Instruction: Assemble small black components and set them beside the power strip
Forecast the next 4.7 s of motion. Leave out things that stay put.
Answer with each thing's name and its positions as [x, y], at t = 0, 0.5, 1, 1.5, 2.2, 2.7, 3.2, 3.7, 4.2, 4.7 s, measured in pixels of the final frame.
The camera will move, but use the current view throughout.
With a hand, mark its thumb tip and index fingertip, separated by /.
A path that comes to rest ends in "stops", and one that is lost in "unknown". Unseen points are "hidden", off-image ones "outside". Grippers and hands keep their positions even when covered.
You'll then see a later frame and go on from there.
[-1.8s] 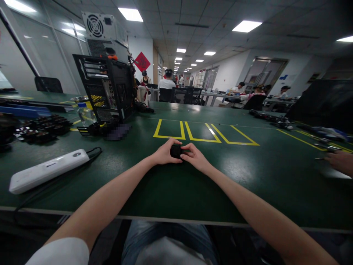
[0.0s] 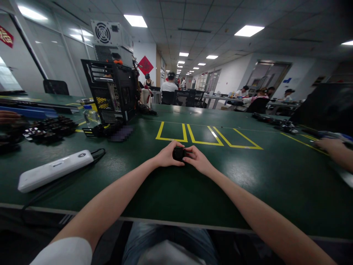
stack of small black components: [179, 154] [178, 154] [178, 154] [178, 153] [179, 154] [177, 152] [176, 155] [179, 156] [189, 160] [154, 177]
left hand: [183, 165]/[184, 147] [183, 165]/[184, 147] [183, 165]/[184, 147] [183, 165]/[184, 147] [183, 165]/[183, 147] [182, 161]/[181, 147] [181, 164]/[181, 149] [181, 165]/[183, 147] [194, 168]/[198, 156] [156, 187]/[165, 172]
right hand: [185, 160]/[185, 152] [184, 157]/[185, 150] [184, 158]/[184, 152] [185, 158]/[185, 153] [185, 157]/[185, 151] [184, 160]/[185, 153] [185, 163]/[184, 152] [188, 165]/[187, 148] [192, 161]/[193, 143] [193, 156]/[191, 149]

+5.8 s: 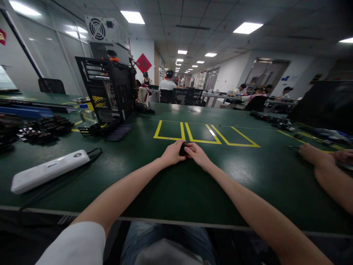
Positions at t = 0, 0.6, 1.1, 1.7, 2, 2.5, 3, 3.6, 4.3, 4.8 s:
stack of small black components: [183, 149] [177, 152] stops
right hand: [185, 148]/[184, 147] [180, 158]/[180, 150] stops

